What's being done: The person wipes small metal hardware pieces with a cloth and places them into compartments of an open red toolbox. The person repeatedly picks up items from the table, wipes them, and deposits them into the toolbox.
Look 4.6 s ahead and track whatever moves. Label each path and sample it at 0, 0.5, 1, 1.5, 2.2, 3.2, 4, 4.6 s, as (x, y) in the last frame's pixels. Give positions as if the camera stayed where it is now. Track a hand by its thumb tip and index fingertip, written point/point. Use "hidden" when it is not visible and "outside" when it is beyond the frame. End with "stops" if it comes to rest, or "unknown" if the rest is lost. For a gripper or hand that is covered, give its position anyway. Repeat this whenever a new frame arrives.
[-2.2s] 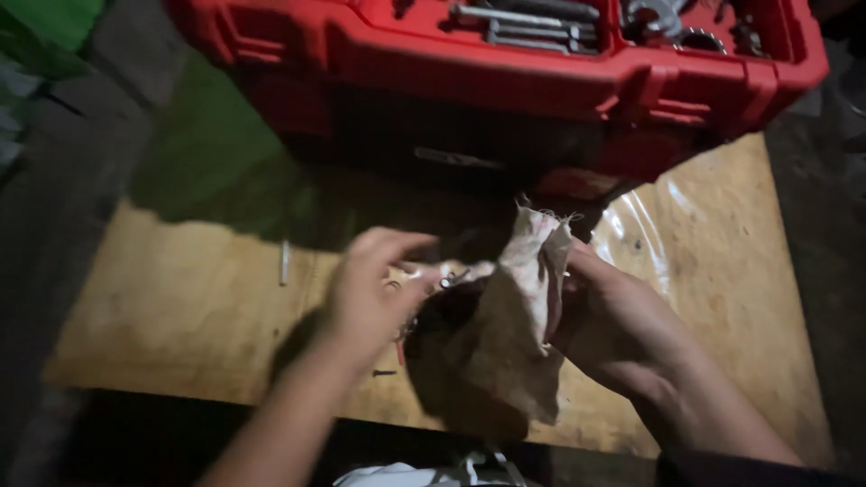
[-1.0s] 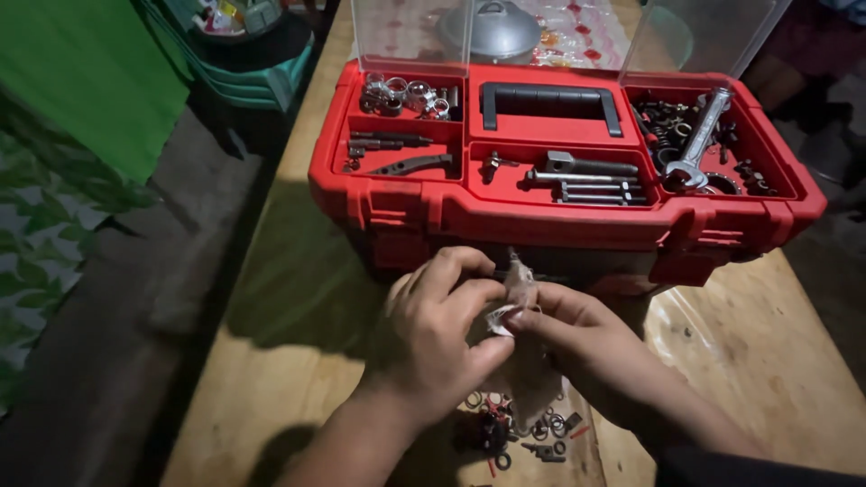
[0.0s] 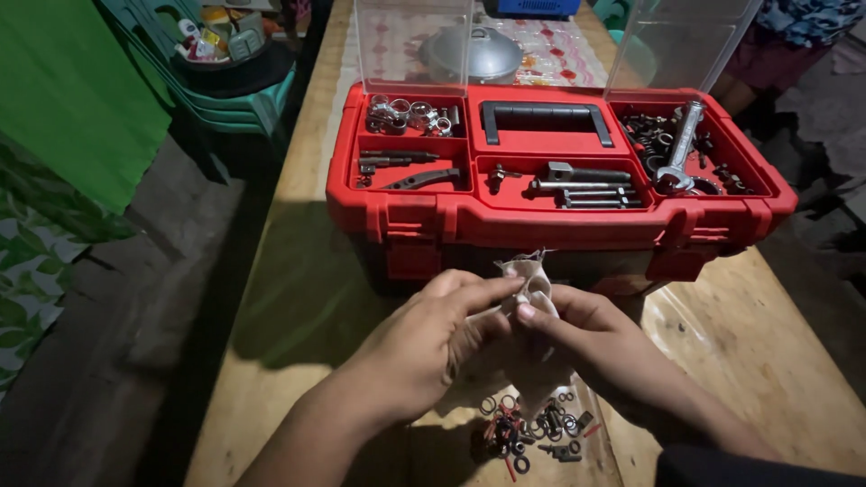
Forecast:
stained white cloth: (528, 331) (518, 372) (521, 357) (530, 357) (535, 334) (545, 258) (541, 267) (613, 319)
small metal fitting: (516, 304) (504, 307) (493, 306) (503, 304) hidden (348, 108) hidden hidden
left hand: (511, 309)/(522, 280) (493, 324)/(509, 306) (484, 323)/(492, 314) (493, 323)/(503, 310) (513, 299)/(505, 298) (353, 112)/(348, 107) (360, 125)/(360, 124) (318, 270)/(312, 275)
right hand: (522, 313)/(502, 317) (510, 339)/(508, 357) (528, 311)/(499, 331) (530, 306)/(498, 318) (537, 303)/(553, 331) (561, 211)/(560, 222) (559, 235)/(558, 249) (659, 241)/(639, 240)

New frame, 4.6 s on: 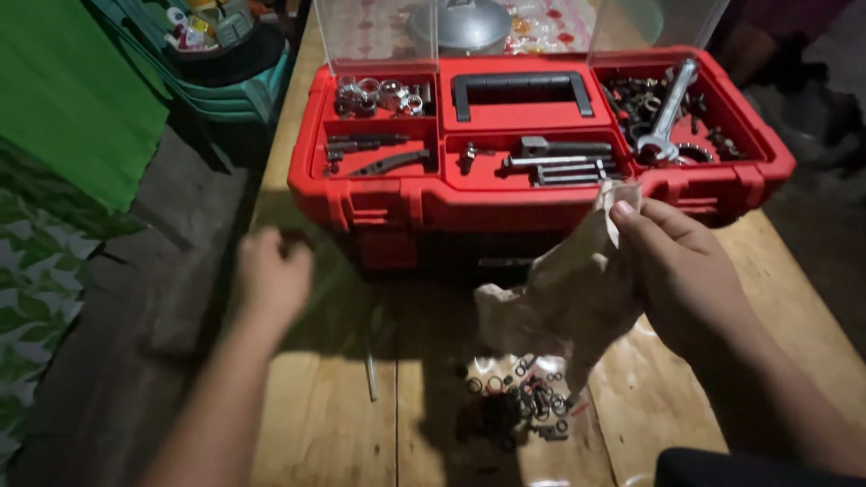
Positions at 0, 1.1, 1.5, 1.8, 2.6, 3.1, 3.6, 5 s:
stained white cloth: (571, 291) (735, 430) (725, 443) (718, 440) (706, 438) (709, 410) (731, 283) (613, 273)
thin silver rod: (371, 375) (371, 375) (371, 375) (371, 375) (375, 378) (488, 327) (676, 244) (648, 169)
left hand: (297, 250)/(292, 255) (475, 414)/(458, 380) (490, 396)/(480, 379) (485, 392)/(478, 382) (416, 386)/(385, 378) (520, 364)/(513, 360) (699, 320)/(695, 297) (670, 293)/(656, 304)
right hand: (617, 211)/(598, 211) (750, 366)/(798, 415) (739, 392)/(727, 405) (733, 394)/(723, 409) (712, 385)/(707, 409) (725, 349)/(710, 353) (759, 268)/(736, 256) (671, 226)/(636, 244)

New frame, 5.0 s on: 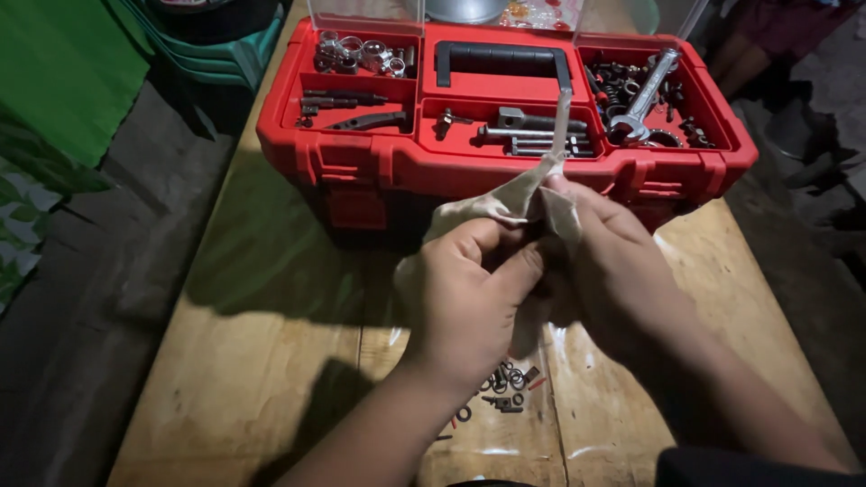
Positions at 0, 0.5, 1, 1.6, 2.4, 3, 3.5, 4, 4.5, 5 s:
stained white cloth: (501, 223) (481, 280) (481, 345) (490, 340) (470, 296) (527, 300) (689, 261) (648, 344) (622, 371) (595, 375)
thin silver rod: (559, 138) (531, 196) (468, 230) (412, 207) (369, 107) hidden hidden hidden hidden hidden
left hand: (548, 243)/(537, 254) (493, 284)/(477, 224) (484, 231)/(502, 240) (428, 179)/(436, 212) (358, 117)/(368, 114) (351, 124)/(369, 112) (414, 353)/(404, 314) (471, 407)/(454, 365) (437, 390)/(439, 365) (459, 379)/(452, 371)
right hand: (551, 181)/(522, 198) (502, 270)/(475, 255) (494, 286)/(517, 327) (494, 268)/(508, 303) (480, 262)/(481, 289) (549, 264)/(528, 266) (765, 231)/(741, 230) (672, 321)/(681, 311) (635, 365)/(651, 348) (596, 378)/(605, 356)

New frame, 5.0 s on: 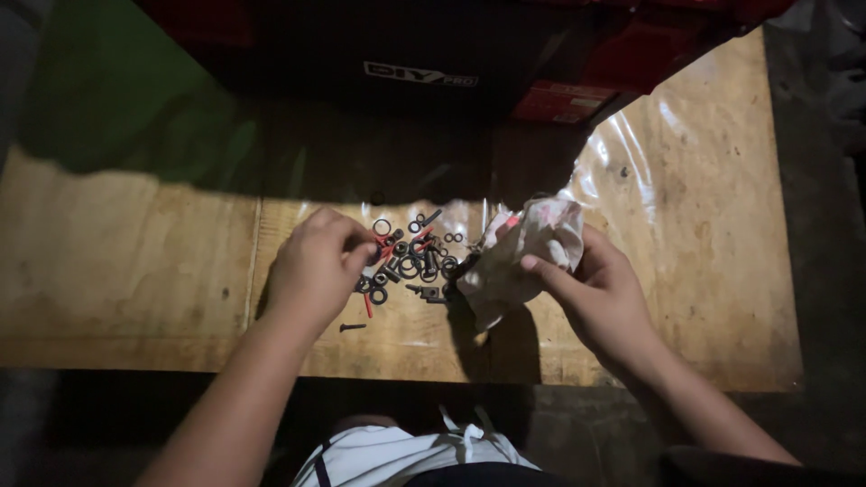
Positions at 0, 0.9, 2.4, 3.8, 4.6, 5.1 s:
stained white cloth: (521, 257) (512, 173) (481, 75) (480, 41) outside outside
small metal nut: (371, 249) (465, 161) outside outside outside outside
left hand: (370, 251)/(365, 242) (465, 173)/(459, 145) outside (430, 7)/outside outside outside
right hand: (521, 260)/(540, 235) (610, 118)/(488, 137) (485, 12)/(477, 2) (492, 24)/(460, 2) outside outside

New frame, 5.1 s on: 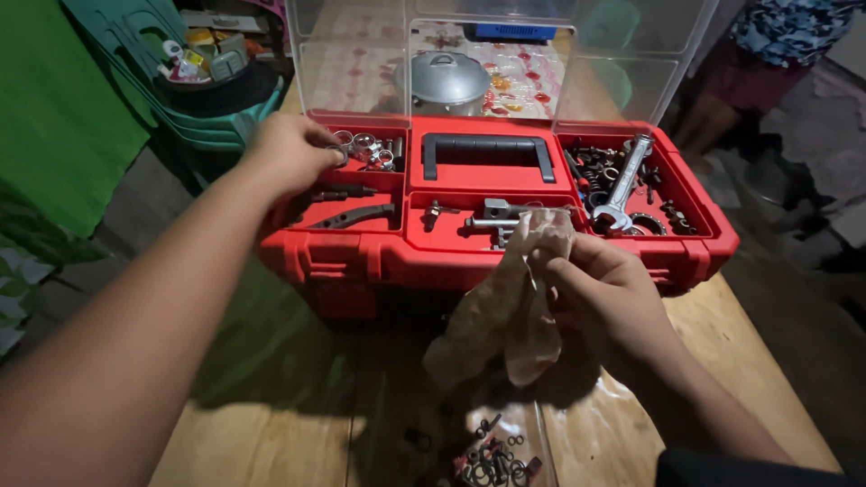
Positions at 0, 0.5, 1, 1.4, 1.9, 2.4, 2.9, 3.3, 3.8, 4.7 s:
stained white cloth: (506, 300) (500, 284) (503, 285) (517, 328) (622, 409) (639, 457) (634, 475) (624, 475) (622, 478) (622, 461)
dark metal rings: hidden hidden hidden hidden hidden hidden (483, 458) (483, 458) (477, 451) (524, 444)
left hand: (336, 158)/(338, 142) (355, 166)/(355, 155) (352, 149)/(352, 145) (397, 160)/(401, 157) (486, 380)/(482, 363) outside/(486, 472) (453, 479)/(452, 457) (489, 484)/(474, 457) (477, 453)/(473, 446) (523, 460)/(511, 450)
right hand: (539, 264)/(530, 255) (529, 248)/(519, 242) (528, 256)/(518, 250) (568, 261)/(560, 267) (652, 321)/(641, 318) (645, 397)/(636, 398) (652, 420)/(641, 417) (653, 433)/(642, 433) (645, 431)/(632, 429) (632, 412)/(617, 405)

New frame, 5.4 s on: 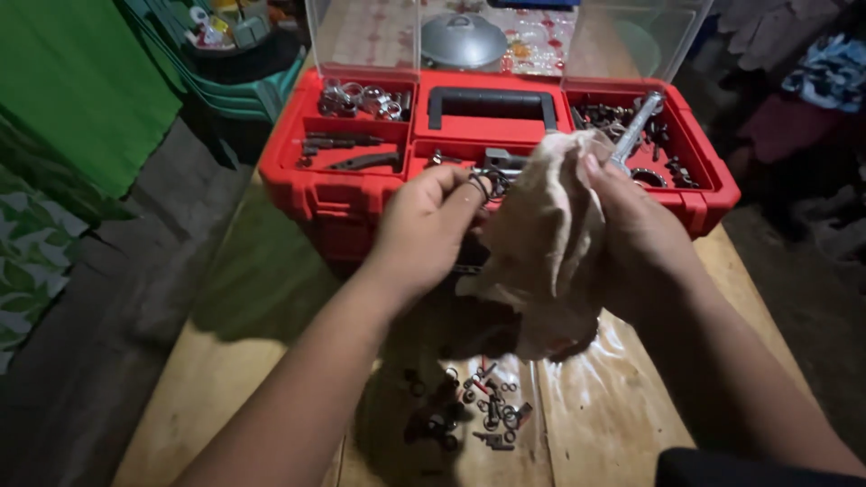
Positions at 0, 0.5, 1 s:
stained white cloth: (548, 243) (482, 259) (484, 252)
left hand: (482, 184)/(489, 198) (471, 195)/(468, 198) (462, 181)/(469, 185)
right hand: (576, 159)/(551, 156) (482, 199)/(478, 187) (511, 184)/(502, 172)

